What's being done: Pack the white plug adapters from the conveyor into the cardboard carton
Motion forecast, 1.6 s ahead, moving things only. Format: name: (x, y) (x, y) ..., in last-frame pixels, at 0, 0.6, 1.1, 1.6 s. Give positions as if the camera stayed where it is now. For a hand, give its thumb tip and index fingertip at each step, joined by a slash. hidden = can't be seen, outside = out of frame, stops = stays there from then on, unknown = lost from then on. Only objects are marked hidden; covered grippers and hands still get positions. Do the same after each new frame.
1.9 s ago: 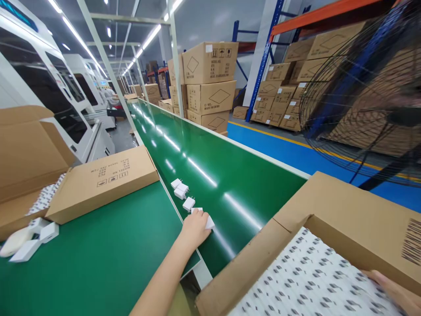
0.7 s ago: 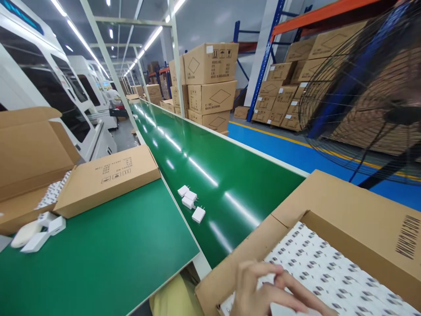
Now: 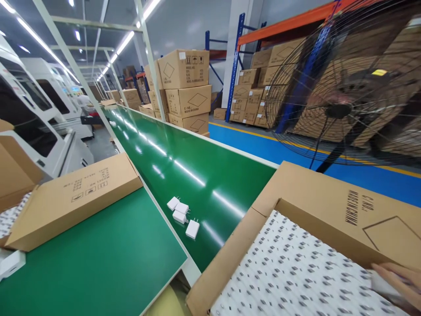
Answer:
white plug adapters (small bunch): (178, 210) (182, 212) (188, 217) (197, 214)
white plug adapter: (192, 229) (198, 241) (196, 221) (209, 215)

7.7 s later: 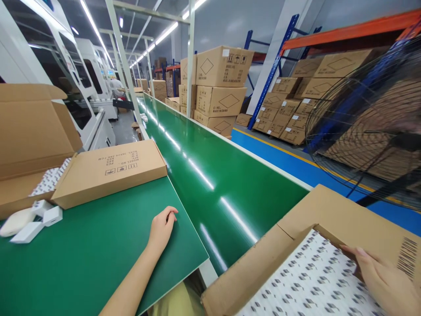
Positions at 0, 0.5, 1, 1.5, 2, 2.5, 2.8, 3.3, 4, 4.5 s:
right hand: (353, 244)/(335, 247) (331, 237)/(318, 232) unknown

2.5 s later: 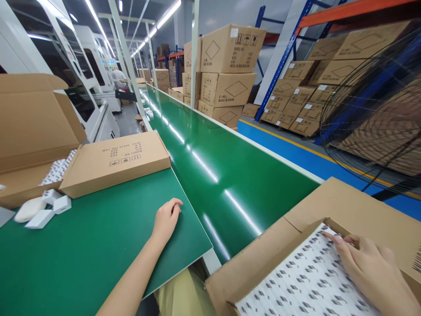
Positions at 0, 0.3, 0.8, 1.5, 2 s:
right hand: (332, 234)/(333, 240) (329, 233)/(327, 235) (331, 238)/(322, 236) (292, 301)/(294, 257) (286, 300)/(286, 258)

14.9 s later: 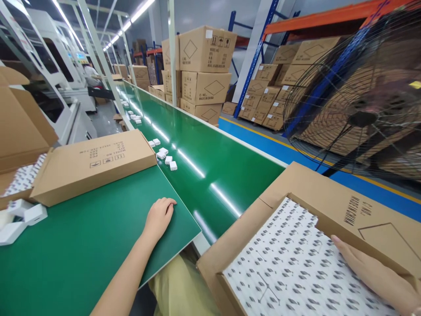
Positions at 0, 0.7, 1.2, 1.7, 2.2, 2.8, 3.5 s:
left hand: (171, 203)/(176, 205) (163, 198)/(169, 200) stops

